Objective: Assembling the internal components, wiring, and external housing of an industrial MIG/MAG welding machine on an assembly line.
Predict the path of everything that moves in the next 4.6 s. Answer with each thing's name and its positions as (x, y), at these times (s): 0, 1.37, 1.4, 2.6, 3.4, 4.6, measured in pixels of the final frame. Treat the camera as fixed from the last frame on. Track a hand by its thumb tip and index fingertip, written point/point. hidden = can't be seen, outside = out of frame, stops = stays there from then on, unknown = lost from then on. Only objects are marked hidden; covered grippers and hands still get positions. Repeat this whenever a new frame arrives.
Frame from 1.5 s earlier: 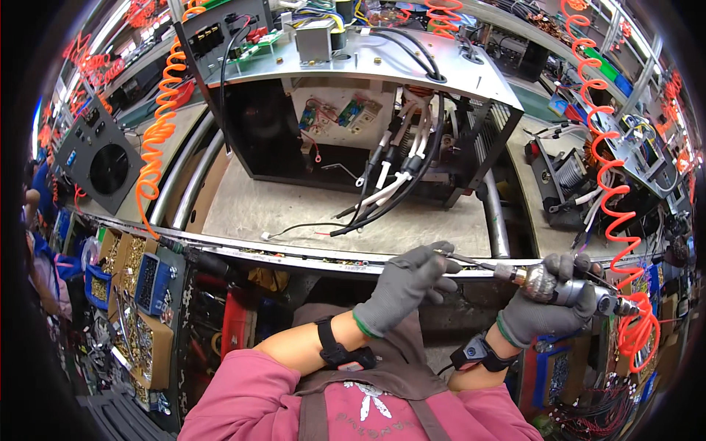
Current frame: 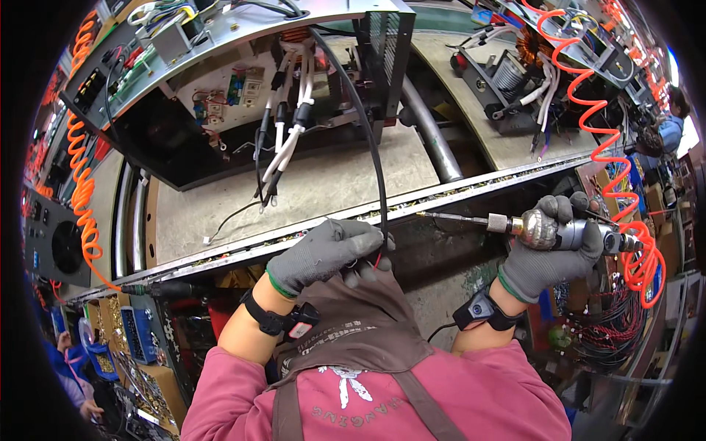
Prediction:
silver pneumatic screwdriver: (557, 233) (497, 136) (493, 133) (419, 99) (406, 102) (371, 111)
black sleeved cable with red tip: (370, 138) (366, 96) (364, 95) (406, 71) hidden hidden
left hand: (378, 238)/(387, 247) (351, 131)/(347, 139) (350, 130)/(346, 139) (334, 128)/(340, 135) (346, 125)/(347, 132) (362, 123)/(361, 119)
right hand: (596, 226)/(597, 201) (507, 115)/(522, 97) (500, 112)/(517, 94) (384, 86)/(412, 65) (377, 90)/(417, 62) (335, 109)/(348, 80)

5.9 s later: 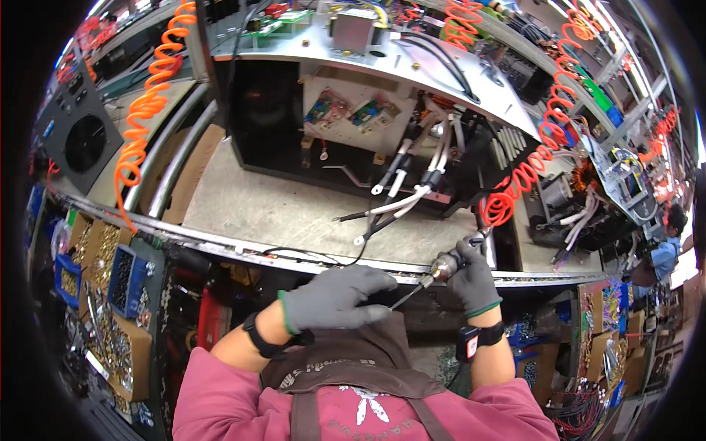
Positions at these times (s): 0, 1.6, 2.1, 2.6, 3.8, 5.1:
silver pneumatic screwdriver: (450, 263) (434, 237) (436, 241) (448, 236) stops
thin metal rod tool with pink handle: hidden hidden (296, 266) (422, 283) (347, 184) (354, 172)
left hand: (381, 312)/(389, 280) (64, 312)/(60, 304) (307, 299)/(306, 266) (322, 201)/(320, 182) (336, 170)/(334, 151) (333, 153)/(329, 157)
right hand: (461, 245)/(459, 246) (451, 244)/(451, 224) (443, 252)/(446, 233) (405, 304)/(396, 296) (331, 237)/(329, 215) (345, 184)/(332, 193)

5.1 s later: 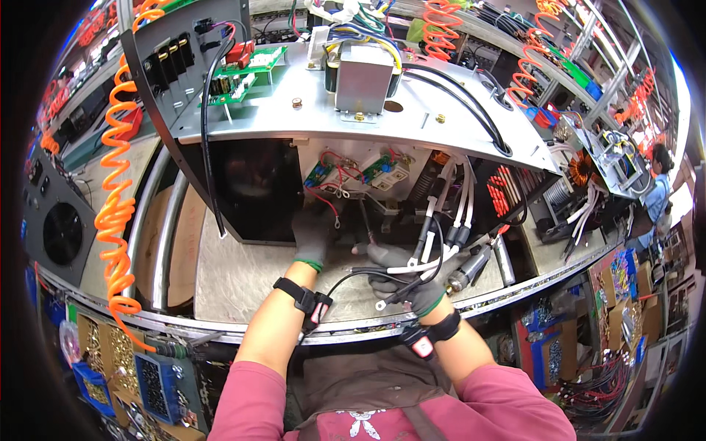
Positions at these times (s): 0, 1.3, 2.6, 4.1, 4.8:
silver pneumatic screwdriver: (471, 268) (471, 268) (471, 268) (494, 305) (439, 324)
left hand: (334, 204)/(330, 208) (137, 371)/(133, 369) (157, 323)/(157, 325) (355, 230)/(355, 247) (358, 227)/(362, 247)
right hand: (364, 246)/(349, 255) (373, 270)/(358, 248) (360, 245)/(362, 259) (481, 319)/(493, 299) (423, 313)/(421, 324)

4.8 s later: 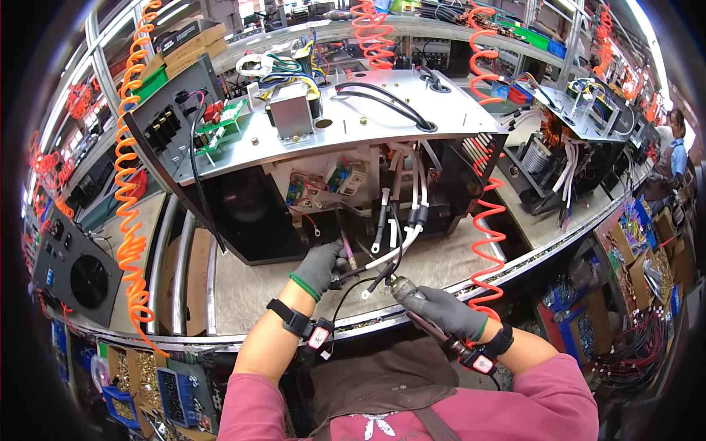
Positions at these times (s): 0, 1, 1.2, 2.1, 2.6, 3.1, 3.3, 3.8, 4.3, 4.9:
silver pneumatic screwdriver: (422, 308) (413, 307) (401, 307) (368, 307) (350, 299) (342, 305) (338, 303) (332, 304) (331, 303) (339, 311)
thin metal rod tool with pink handle: (345, 243) (342, 245) (340, 244) (346, 249) (334, 229) (337, 234) (338, 233) (339, 232) (340, 229) (336, 248)
left hand: (339, 235)/(346, 252) (343, 236)/(348, 248) (333, 234)/(339, 235) (350, 232)/(350, 227) (355, 244)/(349, 239) (353, 248)/(346, 247) (352, 248)/(344, 248) (355, 245)/(344, 254) (356, 246)/(346, 257) (351, 242)/(347, 242)
right hand: (407, 300)/(413, 314) (398, 292)/(399, 307) (384, 290)/(386, 300) (360, 289)/(354, 292) (364, 285)/(346, 292) (333, 286)/(332, 303) (330, 282)/(328, 299) (326, 284)/(321, 294) (322, 282)/(319, 295) (326, 292)/(330, 306)

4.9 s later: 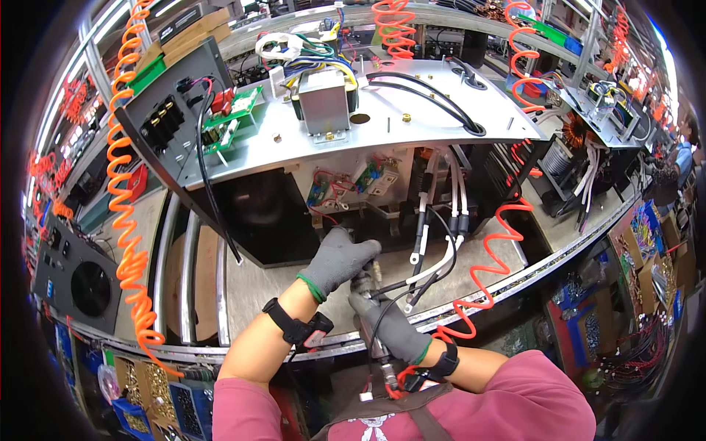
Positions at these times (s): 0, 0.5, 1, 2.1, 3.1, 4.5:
silver pneumatic screwdriver: (372, 325) (435, 349) (405, 332) (403, 319) (386, 310) (426, 358)
thin metal rod tool with pink handle: (374, 262) (355, 288) (351, 297) stops
left hand: (380, 248)/(374, 246) (351, 294)/(350, 269) (326, 272)/(333, 263) (347, 237)/(350, 239) (341, 255)/(338, 245) (320, 256)/(321, 242)
right hand: (352, 301)/(356, 315) (424, 368)/(429, 356) (391, 343)/(396, 337) (389, 314)/(386, 319) (371, 289)/(360, 292) (426, 378)/(425, 353)

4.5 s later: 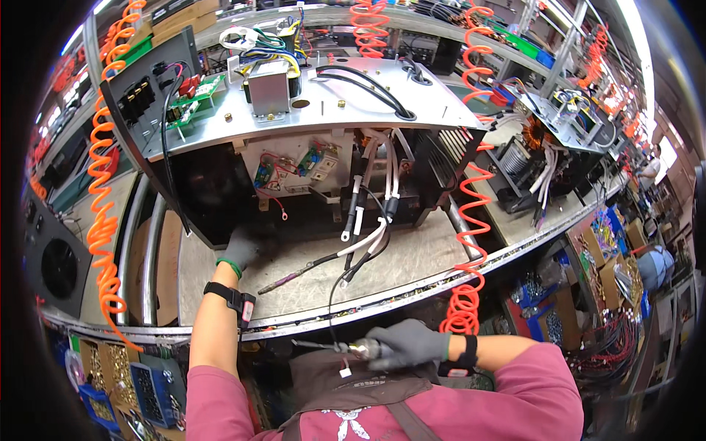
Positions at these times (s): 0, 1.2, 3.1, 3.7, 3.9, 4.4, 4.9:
black pneumatic driver with green end: hidden (212, 353) hidden hidden hidden (308, 279) (316, 278)
left hand: (270, 241)/(272, 228) (241, 359)/(222, 365) (394, 283)/(399, 286) (326, 273)/(329, 278) (337, 261)/(334, 260) (318, 272)/(311, 262) (326, 269)/(317, 260)
right hand: (371, 364)/(371, 340) (371, 269)/(361, 261) (346, 351)/(349, 330) (358, 216)/(388, 183) (355, 209)/(379, 178) (366, 213)/(372, 187) (365, 211)/(367, 191)

